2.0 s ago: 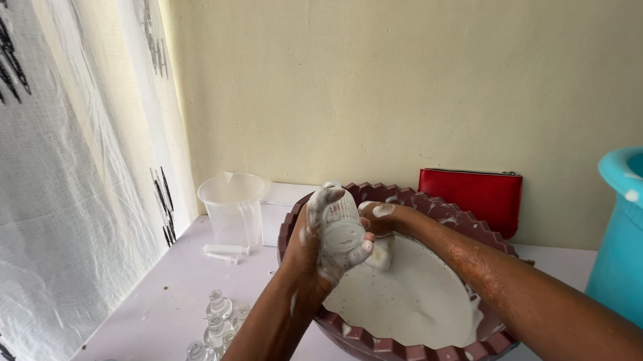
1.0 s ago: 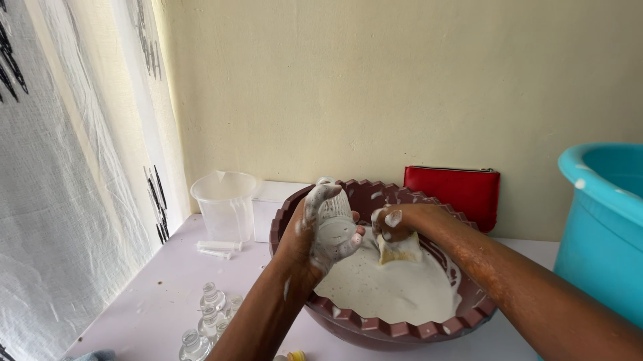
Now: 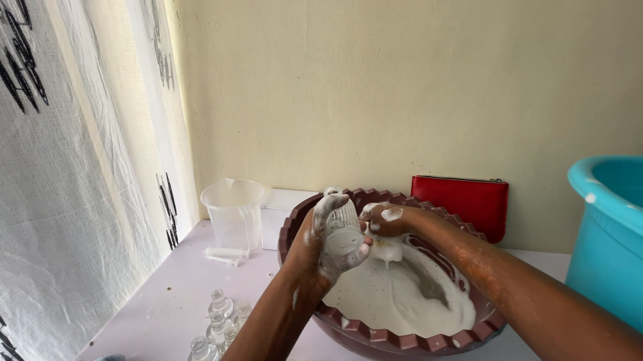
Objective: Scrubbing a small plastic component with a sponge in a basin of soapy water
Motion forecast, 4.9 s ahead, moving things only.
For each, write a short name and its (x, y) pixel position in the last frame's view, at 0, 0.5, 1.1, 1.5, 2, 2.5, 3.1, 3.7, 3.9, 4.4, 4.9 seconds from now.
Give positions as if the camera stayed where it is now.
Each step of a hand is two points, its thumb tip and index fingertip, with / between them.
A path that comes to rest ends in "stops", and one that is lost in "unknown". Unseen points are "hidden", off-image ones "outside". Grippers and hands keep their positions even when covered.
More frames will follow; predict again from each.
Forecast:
clear ribbed bottle: (342, 227) (337, 226) (341, 228) (340, 228) (337, 227) (341, 230) (350, 242) (352, 238) (354, 238) (340, 243) (334, 227)
yellow sponge: (386, 249) (367, 264) (387, 247) (364, 274) (396, 315) (382, 212) (349, 199) (352, 201) (362, 201) (358, 241) (351, 245)
left hand: (354, 197)/(351, 204) (340, 194)/(344, 207) (343, 193)/(350, 206) (338, 194)/(346, 211) (331, 198)/(332, 193) (340, 201)/(339, 210) (357, 217)/(364, 218) (355, 207)/(368, 219) (338, 183)/(366, 207) (324, 198)/(334, 183) (328, 189)/(339, 211)
right hand: (374, 227)/(365, 236) (360, 250)/(368, 251) (375, 228)/(367, 229) (372, 260)/(359, 258) (404, 312)/(380, 318) (401, 199)/(400, 188) (369, 211)/(362, 199) (368, 221)/(366, 220) (370, 225)/(375, 205) (434, 251)/(392, 213) (420, 255)/(374, 233)

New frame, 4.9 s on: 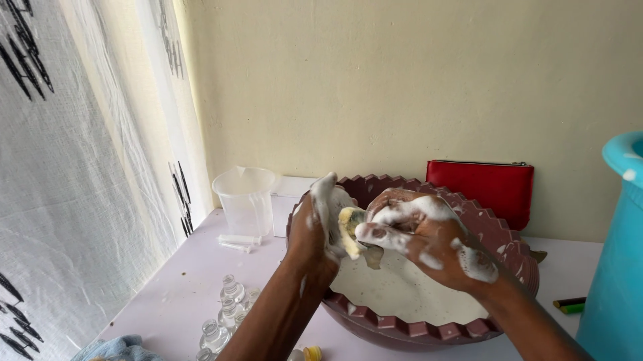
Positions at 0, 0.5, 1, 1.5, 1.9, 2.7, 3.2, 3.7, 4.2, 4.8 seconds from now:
clear ribbed bottle: (341, 216) (345, 208) (366, 214) (345, 215) (363, 213) (362, 204) (393, 215) (376, 210) stops
yellow sponge: (358, 234) (366, 225) (401, 215) (380, 215) (389, 211) (395, 169) (410, 175) (392, 198) (395, 207) (408, 206)
left hand: (334, 175)/(346, 199) (333, 163)/(337, 182) (356, 162)/(359, 181) (318, 183)/(335, 205) (360, 188)/(369, 200) (311, 181)/(349, 190) (378, 197)/(401, 200) (405, 239)/(388, 220) (399, 243)/(397, 190) (393, 236)/(394, 165)
right hand: (432, 244)/(383, 221) (381, 243)/(363, 221) (411, 191)/(405, 196) (369, 220)/(371, 199) (388, 201)/(376, 187) (427, 193)/(396, 166) (430, 199)/(419, 183) (397, 208)/(398, 178) (413, 210)/(406, 184) (418, 216)/(405, 205)

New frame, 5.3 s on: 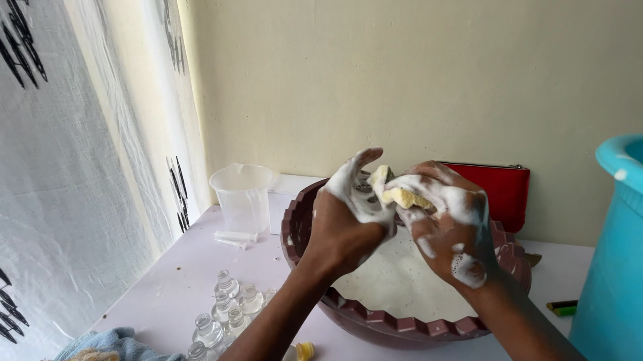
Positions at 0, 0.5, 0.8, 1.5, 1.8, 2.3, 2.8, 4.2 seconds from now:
clear ribbed bottle: (366, 193) (361, 193) (349, 196) (359, 207) (348, 215) (339, 207) (335, 201) (339, 209)
yellow sponge: (396, 193) (380, 200) (376, 202) (373, 195) (399, 183) (381, 217) (372, 227) (417, 224)
left hand: (388, 211)/(385, 152) (394, 222)/(335, 126) (406, 215)/(317, 131) (383, 223)/(323, 143) (364, 176)/(356, 189) (347, 170)/(345, 186) (338, 160)/(336, 181) (337, 177)/(338, 198)
right hand: (412, 203)/(396, 193) (402, 220)/(393, 203) (410, 220)/(416, 210) (430, 229)/(434, 224) (413, 173)/(414, 165) (379, 199)/(377, 204) (365, 208)/(356, 204) (399, 205)/(394, 209)

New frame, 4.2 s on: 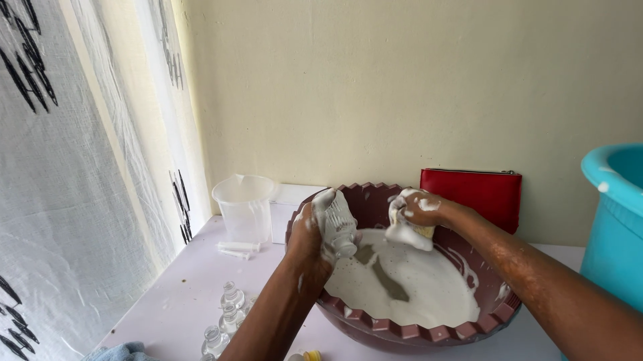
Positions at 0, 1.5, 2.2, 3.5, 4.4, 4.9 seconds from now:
clear ribbed bottle: (339, 222) (333, 215) (342, 225) (352, 235) (349, 215) (358, 239)
yellow sponge: (413, 232) (340, 244) (361, 242) (366, 219) (362, 251) (373, 219)
left hand: (336, 191)/(337, 210) (310, 186)/(322, 191) (337, 175)/(332, 186) (332, 194)/(351, 204) (318, 197)/(333, 210) (348, 184)/(376, 218)
right hand: (395, 214)/(391, 217) (363, 248)/(345, 232) (385, 250)/(366, 244) (387, 217)/(375, 191) (384, 249)/(360, 230) (395, 225)/(382, 204)

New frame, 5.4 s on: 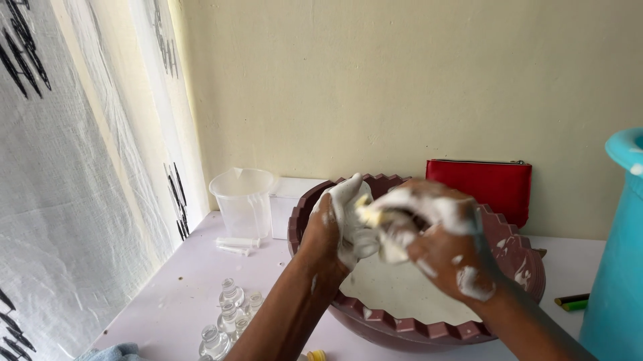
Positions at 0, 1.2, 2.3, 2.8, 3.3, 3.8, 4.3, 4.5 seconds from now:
clear ribbed bottle: (357, 218) (346, 212) (363, 206) (351, 210) (360, 207) (371, 220) (387, 233) (382, 237)
yellow sponge: (378, 222) (373, 231) (398, 216) (381, 232) (389, 234) (402, 228) (407, 246) (401, 243)
left hand: (361, 176)/(357, 204) (329, 183)/(350, 183) (363, 170)/(346, 177) (351, 175)/(331, 176) (364, 186)/(357, 182) (374, 234)/(378, 207) (380, 243)/(381, 232) (374, 253)/(373, 235)
right hand: (390, 211)/(378, 206) (445, 252)/(379, 234) (378, 233)/(391, 205) (393, 230)/(381, 222) (390, 249)/(380, 229) (410, 235)/(404, 242) (414, 262)/(408, 263) (416, 259)/(409, 244)

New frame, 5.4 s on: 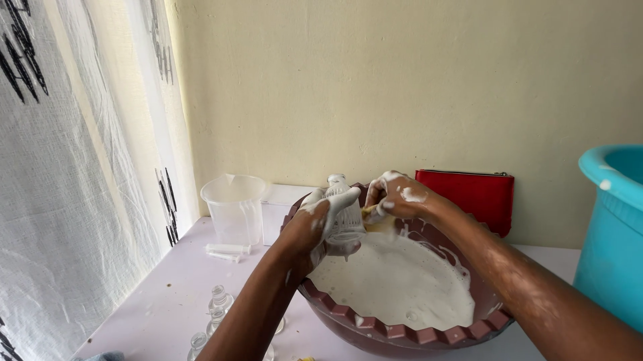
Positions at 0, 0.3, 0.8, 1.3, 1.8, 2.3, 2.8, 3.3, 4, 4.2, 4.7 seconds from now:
clear ribbed bottle: (344, 216) (342, 214) (338, 214) (338, 216) (329, 213) (328, 217) (329, 220) (350, 235) (358, 231) (353, 226) (362, 233)
yellow sponge: (379, 221) (378, 224) (370, 245) (381, 224) (399, 262) (399, 309) (362, 193) (367, 196) (374, 203) (369, 200) (378, 198)
left hand: (378, 202)/(356, 203) (362, 184)/(345, 192) (359, 179)/(341, 189) (348, 183)/(336, 193) (322, 175)/(339, 198) (323, 180)/(337, 199) (332, 178)/(338, 199) (350, 174)/(381, 201) (346, 157)/(379, 216) (349, 159)/(379, 211) (357, 202)/(361, 196)
right hand: (374, 215)/(370, 211) (382, 212)/(375, 210) (359, 231)/(364, 224) (390, 211)/(389, 214) (392, 256)/(389, 258) (413, 321)/(387, 315) (372, 192)/(367, 174) (381, 221)/(351, 199) (388, 204)/(374, 191) (391, 212)/(371, 196) (386, 202)/(384, 203)

